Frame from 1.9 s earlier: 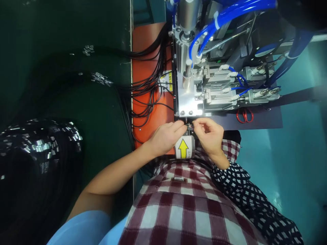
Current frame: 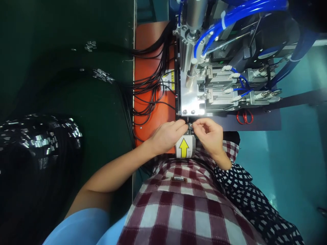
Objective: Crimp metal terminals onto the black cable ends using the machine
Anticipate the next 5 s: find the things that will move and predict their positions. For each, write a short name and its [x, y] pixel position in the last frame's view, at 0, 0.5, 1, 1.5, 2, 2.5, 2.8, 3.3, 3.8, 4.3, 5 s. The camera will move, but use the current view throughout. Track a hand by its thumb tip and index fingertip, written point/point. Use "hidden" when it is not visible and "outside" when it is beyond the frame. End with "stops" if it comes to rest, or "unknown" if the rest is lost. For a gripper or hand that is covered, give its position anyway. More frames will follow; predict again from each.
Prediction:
black cable: [139, 140] [140, 140] [139, 140] [140, 139] [142, 139] [143, 139] [140, 136] [142, 126] [144, 137] stops
left hand: [184, 130]/[184, 129] [183, 130]/[184, 129] [183, 130]/[185, 129] [183, 130]/[185, 129] [183, 129]/[187, 127] [181, 130]/[186, 127] [168, 133]/[171, 130] [161, 130]/[164, 128] [177, 134]/[185, 127] stops

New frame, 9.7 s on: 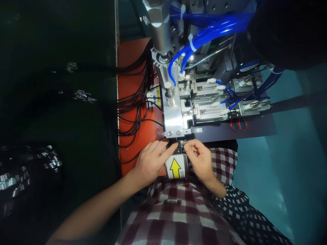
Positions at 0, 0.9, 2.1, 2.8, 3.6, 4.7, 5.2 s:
right hand: [185, 146]/[185, 148] [188, 146]/[187, 149] [189, 142]/[188, 146] [189, 146]/[187, 150] [189, 142]/[187, 145] [184, 138]/[186, 142] [183, 138]/[184, 143]

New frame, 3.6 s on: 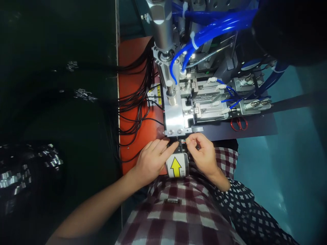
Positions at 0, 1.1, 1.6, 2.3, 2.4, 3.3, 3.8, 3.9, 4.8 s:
left hand: [168, 151]/[177, 143] [165, 154]/[176, 143] [167, 154]/[176, 143] [163, 146]/[167, 142] [164, 146]/[167, 142] [176, 153]/[181, 142] [170, 152]/[178, 142] [160, 155]/[169, 142] unknown
right hand: [190, 141]/[188, 144] [185, 137]/[187, 141] [184, 137]/[185, 142] [185, 140]/[187, 144] [186, 140]/[187, 145] [186, 140]/[186, 142] [186, 139]/[185, 142] [186, 139]/[185, 142] [187, 141]/[187, 143]

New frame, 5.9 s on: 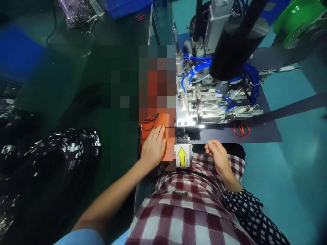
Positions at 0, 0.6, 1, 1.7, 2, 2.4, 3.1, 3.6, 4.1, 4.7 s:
black cable: [148, 130] [155, 124] stops
black cable: hidden hidden [136, 150] [158, 143] [145, 153] [147, 149] stops
left hand: [164, 137]/[165, 125] [138, 150]/[141, 154] [137, 145]/[141, 148] [158, 145]/[160, 145] [179, 160]/[183, 160] [188, 152]/[190, 152] [189, 153]/[192, 148] [188, 156]/[192, 155] [189, 154]/[188, 156] [191, 154]/[185, 155]
right hand: [208, 141]/[207, 144] [216, 144]/[215, 147] [211, 148]/[211, 152] [197, 152]/[198, 149] [184, 156]/[184, 153] [200, 146]/[197, 147] [195, 150]/[196, 152] [198, 151]/[197, 151] [201, 151]/[197, 150] [194, 147]/[195, 152]

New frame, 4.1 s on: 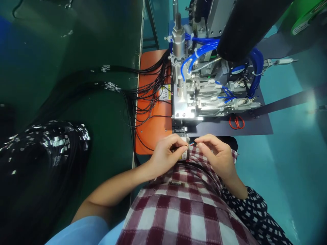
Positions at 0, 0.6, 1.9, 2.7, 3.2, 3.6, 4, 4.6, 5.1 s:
left hand: [187, 147]/[186, 149] [189, 147]/[183, 149] [190, 148]/[182, 147] [185, 140]/[185, 144] [187, 140]/[185, 142] [189, 141]/[184, 143] [188, 140]/[184, 143] stops
right hand: [199, 143]/[195, 143] [193, 140]/[193, 145] [190, 145]/[190, 147] [189, 145]/[189, 148] [185, 144]/[185, 149] [189, 141]/[189, 141] [186, 141]/[188, 143] stops

